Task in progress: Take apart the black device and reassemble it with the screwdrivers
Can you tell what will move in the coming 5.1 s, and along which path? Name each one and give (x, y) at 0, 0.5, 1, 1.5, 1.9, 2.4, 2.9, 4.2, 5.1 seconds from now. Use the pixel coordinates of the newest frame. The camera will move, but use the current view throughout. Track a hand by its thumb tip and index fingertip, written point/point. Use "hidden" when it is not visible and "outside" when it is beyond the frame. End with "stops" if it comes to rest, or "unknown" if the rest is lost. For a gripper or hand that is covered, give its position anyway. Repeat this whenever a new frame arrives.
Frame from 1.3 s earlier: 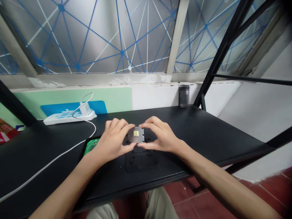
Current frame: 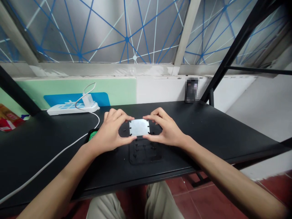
silver metal plate with yellow pad: (139, 127) (139, 127) (140, 129) (138, 129) (143, 130) (140, 126) (140, 127) (144, 144) (144, 147)
black and yellow screwdriver: hidden hidden hidden hidden (161, 117) (161, 117) (161, 117) (161, 117) (163, 123)
left hand: (134, 134)/(133, 121) (135, 135)/(133, 122) (135, 135)/(135, 122) (142, 136)/(139, 122) (146, 140)/(143, 123) (136, 134)/(136, 119) (136, 133)/(135, 120) (141, 151)/(139, 142) (143, 155)/(138, 145)
right hand: (144, 136)/(143, 118) (145, 136)/(143, 118) (144, 139)/(144, 120) (143, 150)/(140, 115) (140, 145)/(138, 126) (145, 137)/(145, 119) (145, 137)/(146, 119) (148, 154)/(147, 138) (155, 119)/(161, 116)

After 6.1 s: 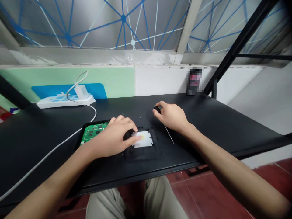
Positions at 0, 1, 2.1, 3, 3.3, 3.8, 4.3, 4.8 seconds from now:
black and yellow screwdriver: (161, 116) (158, 103) (163, 108) (158, 110) (158, 110) (158, 111) (158, 111) (157, 109)
small black screw: hidden hidden (155, 128) (150, 131) (149, 132) (149, 132) (149, 132) (145, 129)
left hand: (139, 136)/(137, 134) (136, 139)/(134, 130) (135, 132)/(136, 130) (145, 144)/(147, 135) (146, 144)/(148, 135) (147, 143)/(149, 135) (146, 143)/(149, 133) (142, 134)/(144, 131)
right hand: (155, 110)/(157, 109) (161, 93)/(168, 90) (165, 95)/(163, 91) (161, 97)/(158, 94) (161, 98)/(158, 95) (161, 98)/(158, 95) (160, 98)/(158, 94) (163, 96)/(160, 92)

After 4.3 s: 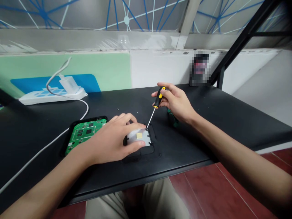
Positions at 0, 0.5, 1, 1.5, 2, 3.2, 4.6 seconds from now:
black and yellow screwdriver: (156, 105) (156, 103) (156, 101) (153, 101) (153, 100) (152, 101) (151, 104)
small black screw: (146, 128) (142, 126) (138, 125) (134, 124) (134, 125) (143, 128) (143, 129)
left hand: (143, 142)/(146, 130) (139, 132)/(140, 128) (135, 128)/(133, 132) (132, 126)/(131, 130) (132, 128)/(131, 129) (132, 164)/(135, 130) (134, 162)/(136, 133)
right hand: (159, 89)/(157, 85) (162, 87)/(159, 82) (162, 84)/(162, 81) (162, 86)/(163, 81) (160, 93)/(160, 73) (153, 93)/(156, 66) (157, 89)/(156, 70)

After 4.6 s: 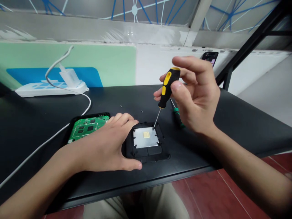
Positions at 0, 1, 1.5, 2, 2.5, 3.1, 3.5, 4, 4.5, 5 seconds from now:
right hand: (174, 84)/(173, 62) (170, 88)/(170, 60) (169, 86)/(166, 64) (177, 82)/(167, 63) (182, 83)/(169, 59) (179, 83)/(169, 59) (179, 82)/(165, 63) (178, 84)/(166, 61) (176, 84)/(165, 62) (166, 87)/(160, 72)

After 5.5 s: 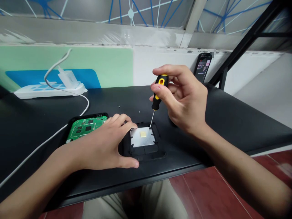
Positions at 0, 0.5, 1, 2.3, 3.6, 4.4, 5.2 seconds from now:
silver metal plate with yellow pad: (142, 137) (142, 137) (142, 137) (142, 137) (142, 137) (138, 131) (139, 131)
black and yellow screwdriver: (156, 103) (158, 102) (162, 90) (135, 91) (154, 90) (168, 101) (168, 104)
black plastic device cover: (143, 141) (143, 141) (143, 141) (143, 141) (143, 141) (139, 136) (140, 135)
small black screw: hidden hidden hidden (123, 116) (137, 111) (149, 131) (151, 133)
left hand: (137, 162)/(137, 135) (137, 162)/(138, 135) (138, 163)/(140, 133) (146, 164)/(144, 131) (139, 160)/(139, 128) (134, 155)/(137, 125) (138, 157)/(139, 133)
right hand: (153, 88)/(153, 75) (158, 88)/(156, 71) (165, 79)/(171, 49) (133, 85)/(136, 68) (161, 81)/(166, 65) (175, 87)/(178, 69) (171, 90)/(174, 74)

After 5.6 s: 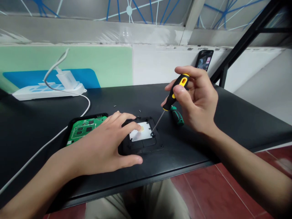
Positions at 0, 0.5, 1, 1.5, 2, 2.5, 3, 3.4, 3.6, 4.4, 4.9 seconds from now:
left hand: (140, 158)/(142, 134) (140, 160)/(141, 134) (140, 160)/(141, 135) (142, 163)/(147, 142) (145, 164)/(154, 140) (143, 163)/(154, 141) (144, 161)/(153, 140) (144, 160)/(152, 141) (144, 158)/(154, 142) (144, 158)/(154, 142) (144, 154)/(154, 142)

